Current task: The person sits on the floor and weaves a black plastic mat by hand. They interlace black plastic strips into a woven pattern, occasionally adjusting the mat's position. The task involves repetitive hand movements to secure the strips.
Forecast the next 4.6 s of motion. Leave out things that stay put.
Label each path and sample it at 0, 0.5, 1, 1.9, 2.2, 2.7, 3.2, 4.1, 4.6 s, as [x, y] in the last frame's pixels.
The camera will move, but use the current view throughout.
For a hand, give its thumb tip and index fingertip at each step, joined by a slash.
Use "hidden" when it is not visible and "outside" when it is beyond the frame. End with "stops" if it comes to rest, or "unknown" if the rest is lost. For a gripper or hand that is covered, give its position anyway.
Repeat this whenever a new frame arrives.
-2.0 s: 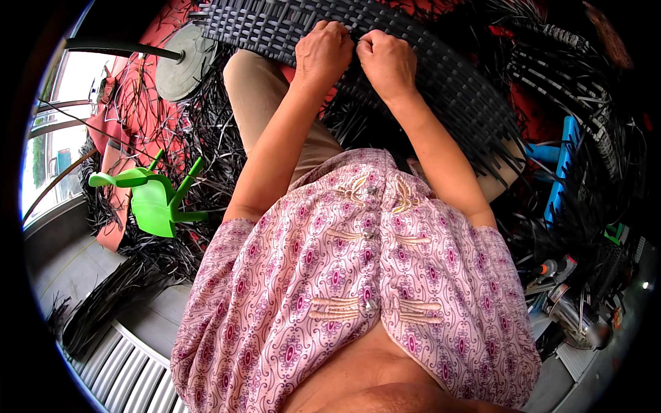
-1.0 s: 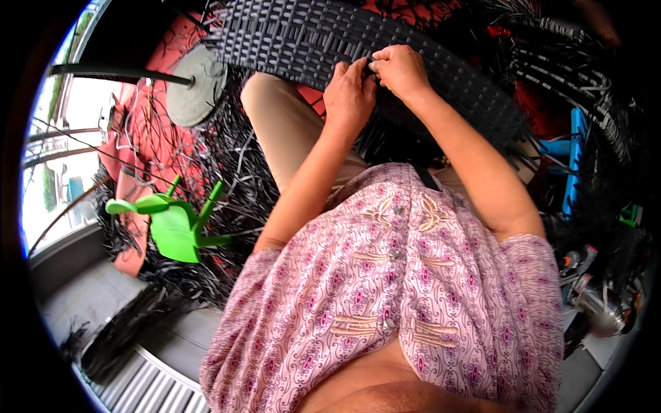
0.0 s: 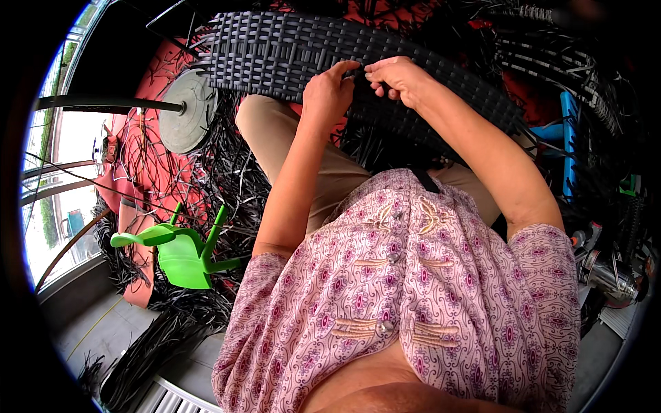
black woven plastic mat: [364, 67] [362, 67] [365, 71] [368, 77] [364, 74] [378, 80] [374, 84] [408, 77] [435, 83]
black plastic weaving strip: [362, 70] [361, 71] [358, 76] [328, 69] [316, 70] [305, 74] [285, 70] [376, 53] [424, 61]
left hand: [352, 79]/[352, 65] [355, 78]/[357, 70] [354, 79]/[352, 77] [296, 67]/[294, 66] [298, 73]/[295, 70] [295, 80]/[291, 79] [251, 60]/[249, 62] [254, 54]/[237, 64] [287, 73]/[265, 81]
right hand: [366, 75]/[365, 72] [363, 78]/[362, 74] [361, 82]/[365, 80] [364, 89]/[365, 63] [329, 80]/[328, 58] [311, 81]/[311, 77] [313, 77]/[313, 75] [387, 55]/[379, 56] [432, 64]/[424, 64]

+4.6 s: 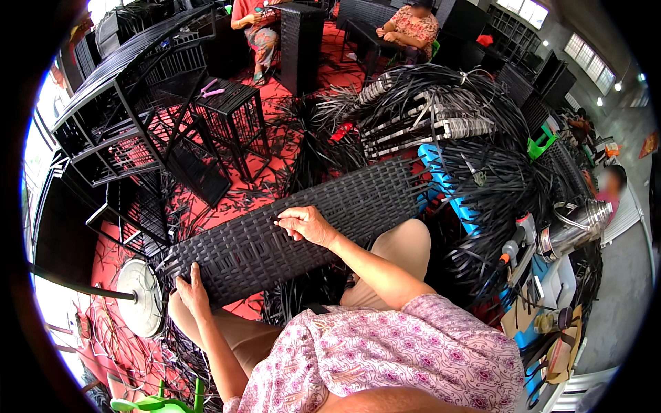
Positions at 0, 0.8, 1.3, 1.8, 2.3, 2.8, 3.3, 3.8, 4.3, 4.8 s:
black woven plastic mat: [297, 229] [298, 227] [296, 228] [294, 229] [280, 231] [279, 233] [279, 238] [283, 234] [287, 233] [290, 232]
black plastic weaving strip: [275, 221] [274, 218] [274, 219] [275, 215] [292, 205] [303, 204] [299, 212] [311, 220] [296, 223] [289, 230]
left hand: [193, 266]/[183, 272] [194, 265]/[179, 275] [194, 267]/[178, 277] [194, 266]/[179, 275] [195, 258]/[183, 271] [191, 275]/[173, 272] [263, 253]/[262, 249] [290, 227]/[280, 232] [286, 227]/[280, 232] [282, 230]/[279, 230]
right hand: [280, 221]/[277, 222] [279, 220]/[275, 219] [280, 220]/[277, 220] [280, 216]/[277, 219] [297, 187]/[290, 188] [306, 202]/[301, 202] [301, 212]/[297, 211] [318, 199]/[312, 199] [300, 224]/[298, 217] [295, 228]/[292, 226]

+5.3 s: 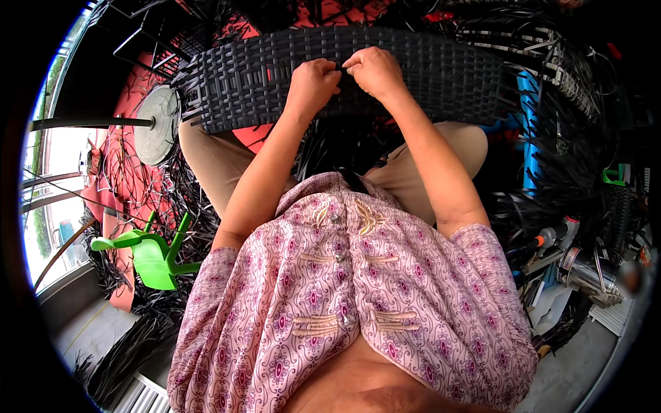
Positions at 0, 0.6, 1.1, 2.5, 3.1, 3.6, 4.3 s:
black woven plastic mat: [346, 70] [332, 71] [328, 70] [345, 73] [359, 68] [351, 69] [323, 73]
black plastic weaving strip: [341, 67] [334, 69] [310, 73] [320, 66] [312, 70] [308, 69] [292, 63]
left hand: [337, 73]/[334, 69] [320, 66]/[317, 70] [307, 74]/[302, 77] [314, 67]/[307, 69] [309, 73]/[303, 75] [299, 67]/[294, 72] [279, 65]/[275, 70]
right hand: [352, 67]/[348, 64] [341, 73]/[345, 57] [317, 78]/[315, 68] [329, 69]/[327, 66] [319, 68]/[318, 70] [320, 73]/[316, 65] [306, 60]/[303, 51]

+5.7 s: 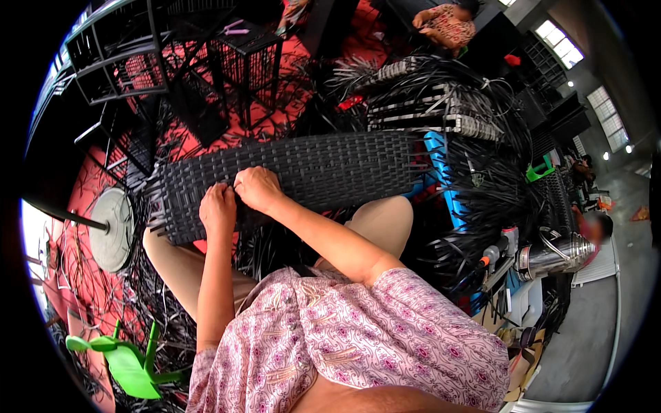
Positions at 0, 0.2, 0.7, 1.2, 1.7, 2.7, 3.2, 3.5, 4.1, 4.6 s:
black woven plastic mat: [287, 176] [288, 179] [286, 175] [262, 190] [260, 188] [284, 180] [261, 187] [264, 184] [275, 183] [280, 183]
black plastic weaving strip: [232, 187] [233, 188] [232, 191] [225, 190] [209, 187] [209, 188] [213, 192] [215, 193] [211, 195] [211, 199]
left hand: [227, 189]/[224, 189] [228, 190]/[226, 189] [227, 189]/[226, 194] [200, 192]/[199, 196] [199, 188]/[199, 188] [204, 194]/[201, 199] [207, 195]/[205, 197] [208, 194]/[205, 195] [204, 197]/[203, 197] [208, 203]/[203, 203]
right hand: [238, 187]/[239, 188] [237, 187]/[239, 188] [236, 191]/[238, 186] [246, 180]/[243, 172] [219, 183]/[218, 182] [215, 188]/[215, 190] [219, 194]/[219, 188] [221, 194]/[220, 186] [220, 195]/[215, 196] [216, 195]/[215, 196]

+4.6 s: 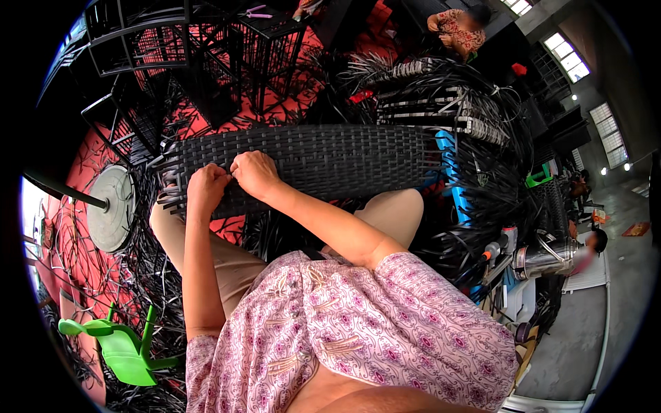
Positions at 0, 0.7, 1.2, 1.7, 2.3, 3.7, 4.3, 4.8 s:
black woven plastic mat: [302, 163] [285, 165] [275, 167] [269, 166] [277, 160] [300, 165] stops
black plastic weaving strip: [230, 173] [225, 175] [218, 171] [207, 165] [219, 162] [208, 181] stops
left hand: [226, 177]/[221, 177] [214, 178]/[210, 183] [185, 182]/[185, 184] [195, 164]/[194, 161] [214, 172]/[206, 176] [203, 185]/[199, 184] [205, 185]/[199, 185] [209, 186]/[201, 181]
right hand: [236, 169]/[235, 171] [237, 169]/[238, 167] [249, 148]/[248, 143] [213, 169]/[211, 166] [222, 163]/[221, 158] [214, 179]/[213, 180] stops

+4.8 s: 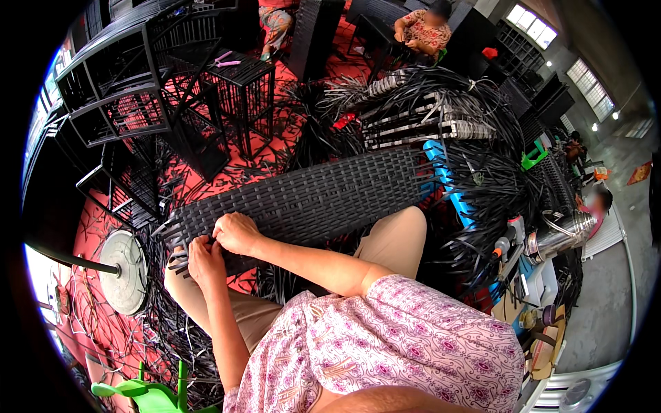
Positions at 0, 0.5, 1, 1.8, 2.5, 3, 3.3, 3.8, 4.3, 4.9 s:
black woven plastic mat: [299, 204] [278, 216] [277, 215] [261, 224] [275, 215] [280, 212] [282, 210] [274, 212] [270, 215] [265, 221]
black plastic weaving strip: [213, 237] [216, 234] [214, 234] [187, 246] [203, 228] [199, 236] [198, 239] [197, 240] [191, 245] [177, 248]
left hand: [216, 243]/[206, 240] [214, 242]/[212, 235] [213, 241]/[211, 235] [165, 253]/[162, 253] [199, 239]/[192, 244] [193, 240]/[191, 242] [192, 240]/[189, 240] [195, 245]/[192, 242] [190, 245]/[190, 249] [168, 250]/[170, 252]
right hand: [221, 234]/[218, 235] [221, 232]/[218, 233] [219, 233]/[219, 231] [212, 245]/[204, 234] [204, 222]/[202, 223] [206, 241]/[203, 233] [204, 239]/[202, 235] [203, 237]/[202, 234] [196, 245]/[193, 235] [236, 254]/[227, 236]

